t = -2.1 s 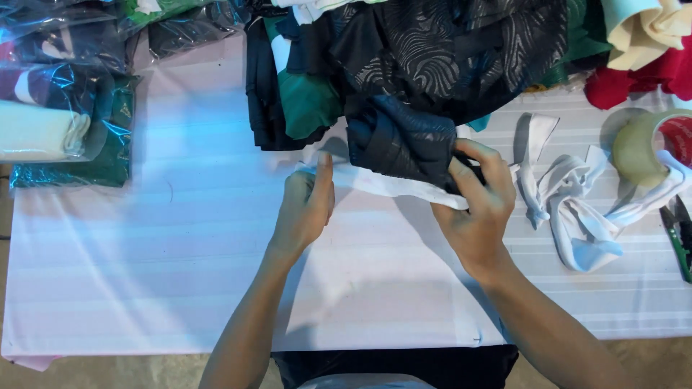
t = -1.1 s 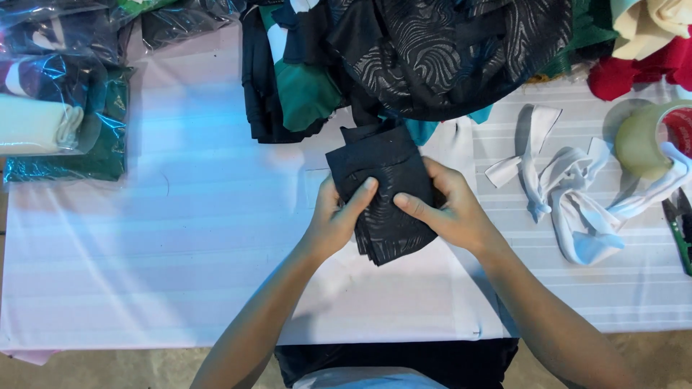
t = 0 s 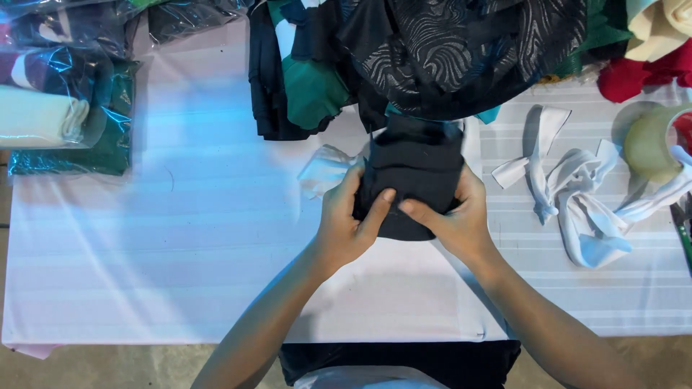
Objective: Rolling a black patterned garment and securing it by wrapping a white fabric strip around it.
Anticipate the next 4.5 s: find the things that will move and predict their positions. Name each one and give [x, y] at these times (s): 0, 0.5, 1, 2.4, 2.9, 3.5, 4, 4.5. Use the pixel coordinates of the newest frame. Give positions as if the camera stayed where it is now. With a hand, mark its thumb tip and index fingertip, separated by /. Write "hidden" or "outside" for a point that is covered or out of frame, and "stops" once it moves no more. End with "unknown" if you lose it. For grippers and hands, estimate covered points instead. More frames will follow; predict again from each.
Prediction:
black patterned garment: [411, 182] [414, 186] [399, 211] [427, 194] [425, 204] [456, 171] [448, 180] [442, 186]
left hand: [390, 189]/[391, 172] [377, 198]/[350, 169] [391, 210]/[404, 179] [414, 207]/[393, 153] [394, 196]/[417, 203] [425, 211]/[414, 193] [406, 201]/[423, 211] [404, 193]/[408, 179]
right hand: [400, 202]/[418, 170] [406, 188]/[419, 169] [388, 231]/[397, 198] [428, 181]/[434, 157] [435, 179]/[432, 165] [478, 151]/[490, 135] [470, 154]/[471, 136] [458, 166]/[461, 150]

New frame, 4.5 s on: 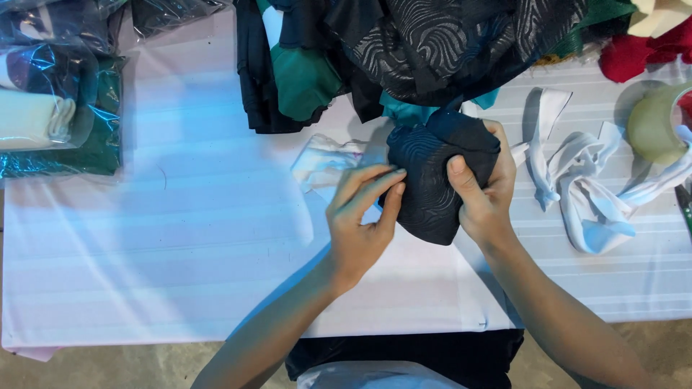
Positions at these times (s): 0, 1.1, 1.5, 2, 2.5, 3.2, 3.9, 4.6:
black patterned garment: [439, 175] [418, 182] [286, 112] [371, 149] [393, 212] [395, 158] [388, 182] [386, 176]
white fabric strip with pink mark: [337, 160] [337, 160] [350, 181] [457, 134] [376, 164] [376, 179] [386, 157] [402, 122]
left hand: [401, 183]/[404, 169] [420, 212]/[424, 200] [295, 125]/[302, 97] [360, 167]/[364, 139] [376, 190]/[393, 161] [383, 199]/[399, 177] [360, 173]/[385, 147] [347, 187]/[396, 149]
right hand: [455, 154]/[458, 137] [515, 153]/[418, 125] [368, 188]/[363, 181] [470, 133]/[490, 119] [413, 182]/[413, 152] [394, 183]/[401, 176] [426, 153]/[421, 139] [411, 137]/[411, 67]

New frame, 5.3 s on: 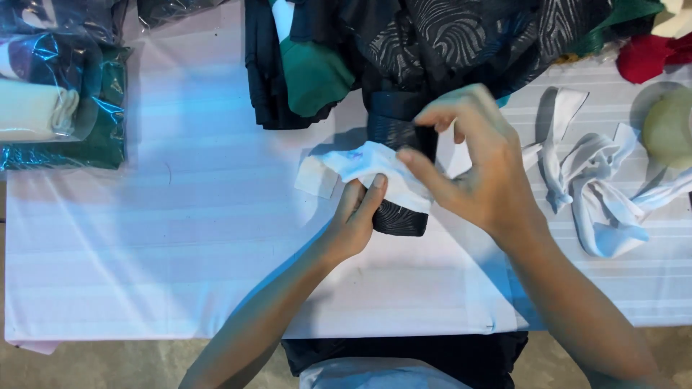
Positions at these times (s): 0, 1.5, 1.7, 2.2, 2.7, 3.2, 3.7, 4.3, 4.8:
black patterned garment: [398, 162] [372, 162] [363, 165] [406, 234] [395, 209] [397, 183] [406, 174] [415, 178] [409, 176]
white fabric strip with pink mark: [373, 171] [390, 183] [389, 189] [380, 269] [383, 231] [401, 200] [427, 190] [428, 180] [442, 165]
left hand: [381, 178]/[392, 171] [328, 158]/[358, 142] [319, 152]/[349, 135] [381, 200]/[406, 204] [377, 158]/[395, 142] [407, 190]/[369, 125] [420, 203]/[419, 162] [441, 207]/[427, 159] [432, 186]/[411, 149]
right hand: [401, 153]/[419, 124] [446, 153]/[452, 158] [443, 161]/[452, 163] [414, 245]/[410, 186] [407, 234]/[410, 212] [412, 195]/[434, 188] [462, 163]/[451, 149] [459, 190]/[450, 177] [480, 149]/[478, 167]

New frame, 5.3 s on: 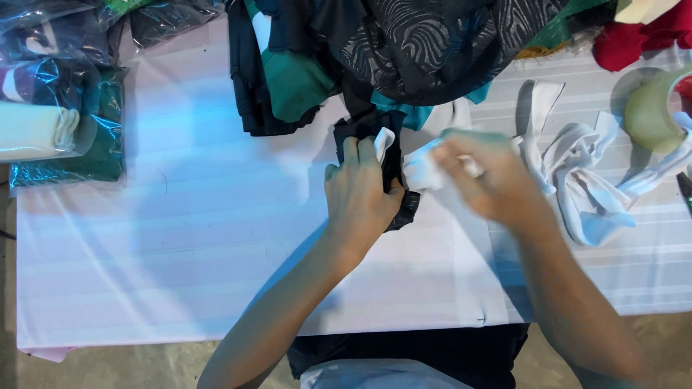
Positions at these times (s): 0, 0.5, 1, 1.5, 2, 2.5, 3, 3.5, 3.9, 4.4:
black patterned garment: [382, 170] [378, 180] [373, 188] [366, 194] [373, 192] [388, 190] [386, 189] [409, 163] [402, 166] [350, 196]
white fabric strip with pink mark: [416, 164] [372, 169] [378, 161] [352, 185] [366, 188] [388, 185] [387, 181] [397, 168] [395, 171] [355, 210]
left hand: [388, 186]/[371, 147] [383, 179]/[385, 156] [364, 162]/[354, 206] [333, 158]/[365, 157] [367, 168]/[370, 196] [395, 186]/[392, 166] [370, 177]/[378, 149] [374, 173]/[372, 162] [369, 176]/[366, 144] [331, 177]/[336, 124]
right hand: [431, 154]/[435, 169] [391, 164]/[373, 184] [411, 130]/[406, 128] [370, 200]/[355, 211] [367, 203]/[362, 183] [386, 164]/[397, 163] [386, 191]/[398, 178] [472, 117]/[477, 145] [397, 179]/[437, 151] [380, 219]/[391, 160]

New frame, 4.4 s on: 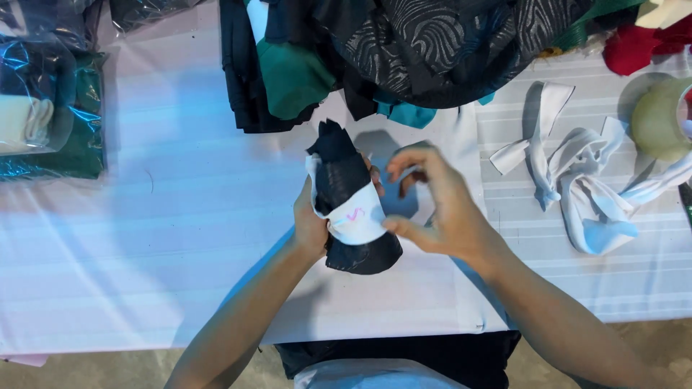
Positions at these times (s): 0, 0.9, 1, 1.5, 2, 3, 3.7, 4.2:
black patterned garment: [349, 201] [373, 184] [376, 182] [368, 178] [364, 181] [352, 174] [360, 183] [404, 163]
white fabric strip with pink mark: [355, 216] [388, 202] [388, 197] [382, 191] [378, 193] [370, 182] [376, 196] [392, 170]
left hand: [330, 183]/[335, 123] [368, 186]/[342, 140] [360, 179]/[343, 144] [355, 171]/[335, 138] [358, 174]/[337, 143] [354, 166]/[316, 140] [367, 176]/[345, 156] [395, 202]/[361, 129]
right hand: [381, 226]/[393, 164] [368, 223]/[384, 181] [371, 215]/[389, 175] [356, 221]/[395, 156] [352, 212]/[385, 152] [359, 206]/[380, 148] [352, 213]/[379, 160] [418, 152]/[391, 142]

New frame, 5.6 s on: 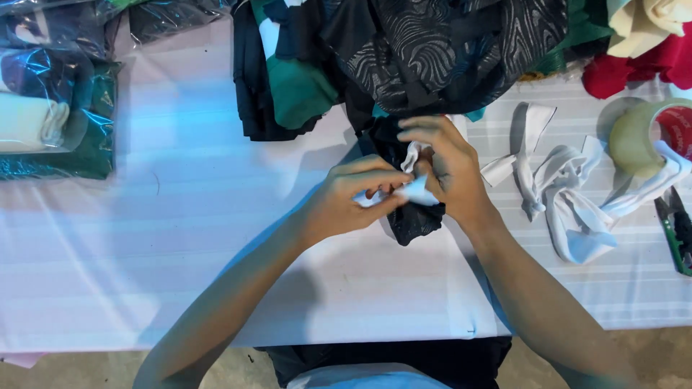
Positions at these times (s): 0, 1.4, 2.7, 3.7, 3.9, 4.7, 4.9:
black patterned garment: [403, 182] [391, 207] [397, 188] [414, 182] [410, 180] [370, 191] [383, 196]
white fabric strip with pink mark: [411, 186] [393, 193] [386, 198] [405, 182] [401, 180] [374, 200] [386, 212]
left hand: [402, 193]/[414, 179] [382, 193]/[396, 203] [374, 196]/[393, 191] [385, 220]/[387, 205] [374, 219]/[386, 185] [389, 199]/[381, 152] [406, 220]/[359, 129]
right hand: [415, 152]/[398, 134] [407, 170]/[408, 171] [385, 178]/[384, 180] [440, 140]/[437, 145] [432, 146]/[424, 153] [394, 193]/[390, 158] [391, 223]/[408, 128]

